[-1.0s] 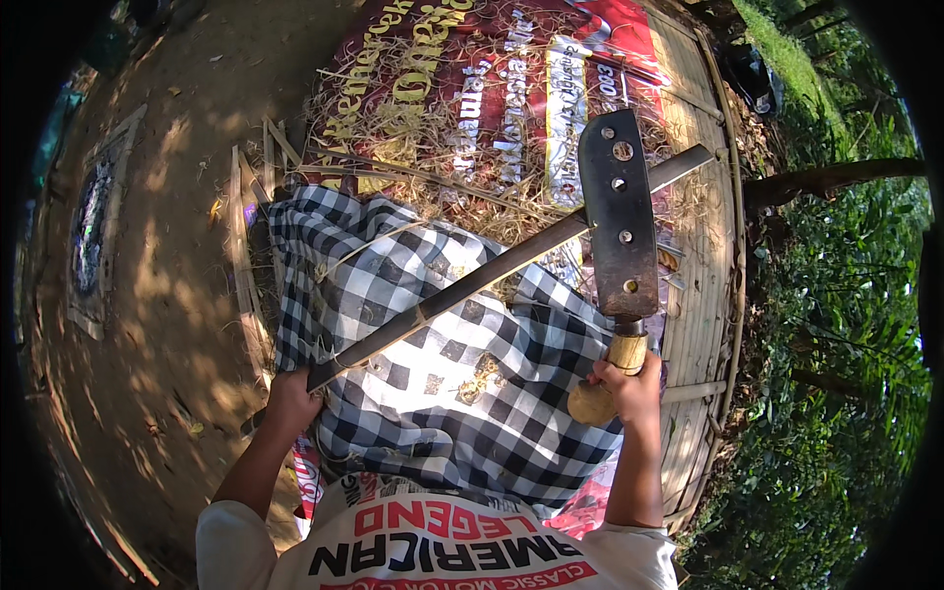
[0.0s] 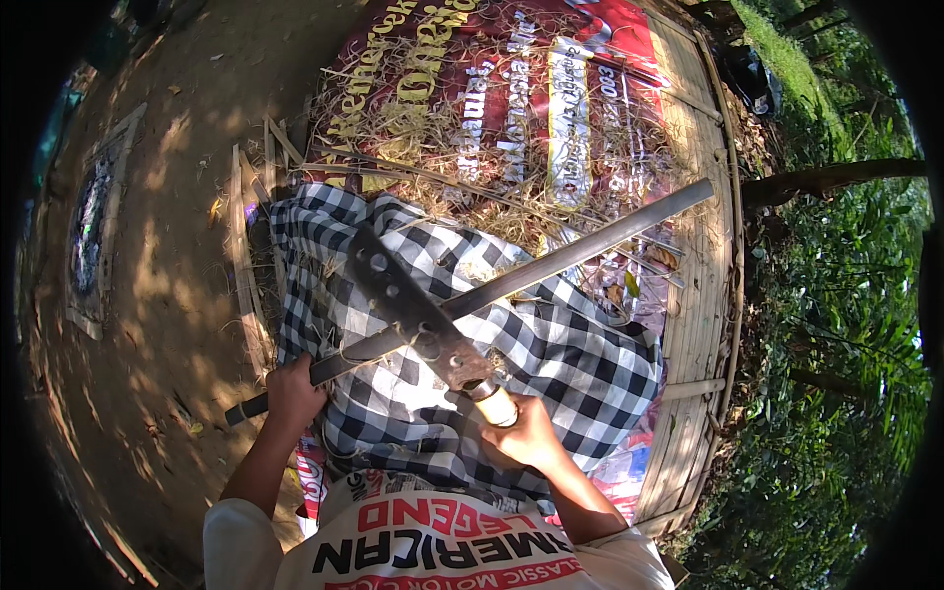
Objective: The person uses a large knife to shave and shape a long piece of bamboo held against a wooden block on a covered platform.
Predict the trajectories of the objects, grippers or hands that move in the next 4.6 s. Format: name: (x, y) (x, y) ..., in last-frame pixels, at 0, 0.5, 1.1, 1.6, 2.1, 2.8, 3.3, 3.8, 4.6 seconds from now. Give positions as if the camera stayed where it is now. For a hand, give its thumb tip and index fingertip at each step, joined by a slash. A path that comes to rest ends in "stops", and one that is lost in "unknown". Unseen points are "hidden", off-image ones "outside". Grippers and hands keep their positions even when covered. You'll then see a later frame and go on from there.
large knife with wooden handle: (435, 339) (581, 298) (642, 323) (646, 330) (594, 299) (663, 243) (665, 270) (605, 298) (504, 321)
long dark bamboo strip: (469, 302) (465, 336) (490, 334) (457, 314) (465, 271) (481, 272) (481, 298) (471, 305) (479, 323)
left hand: (319, 382)/(308, 369) (307, 382)/(286, 335) outside (301, 375)/(283, 355) (309, 383)/(298, 392) (328, 382)/(312, 390) (328, 381)/(311, 381) (333, 382)/(316, 379) (338, 383)/(316, 379)
right hand: (486, 425)/(491, 413) (560, 402)/(566, 397) (598, 388)/(598, 377) (603, 390)/(605, 382) (576, 401)/(591, 389) (638, 324)/(647, 312) (632, 354)/(641, 340) (594, 387)/(602, 375) (530, 420)/(536, 403)

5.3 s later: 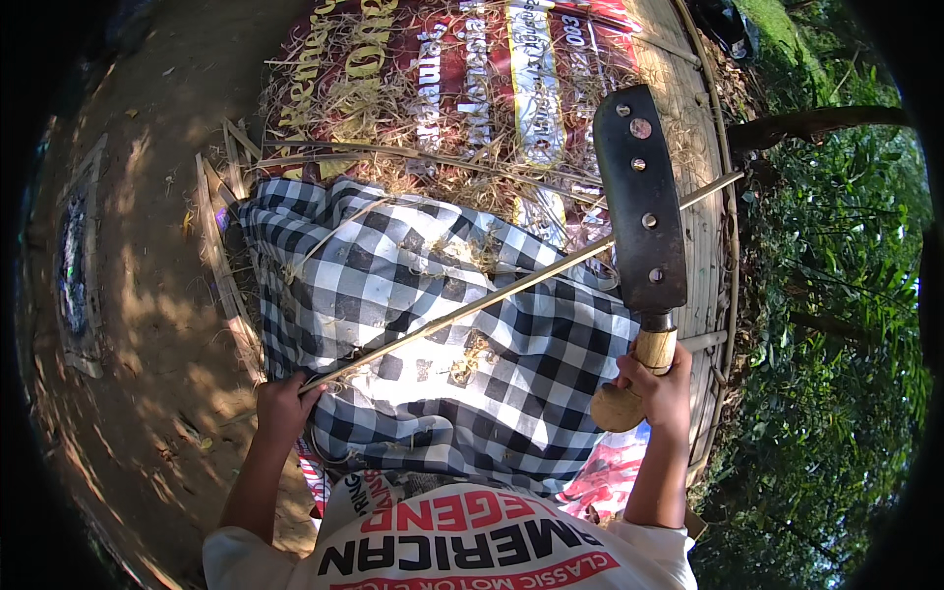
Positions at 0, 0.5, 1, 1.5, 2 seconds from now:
large knife with wooden handle: (649, 254) (600, 273) (598, 275) (546, 307) (518, 320)
right hand: (618, 357)/(629, 352) (575, 380)/(586, 369) (583, 383)/(591, 373) (541, 416)/(545, 404) (532, 429)/(538, 411)

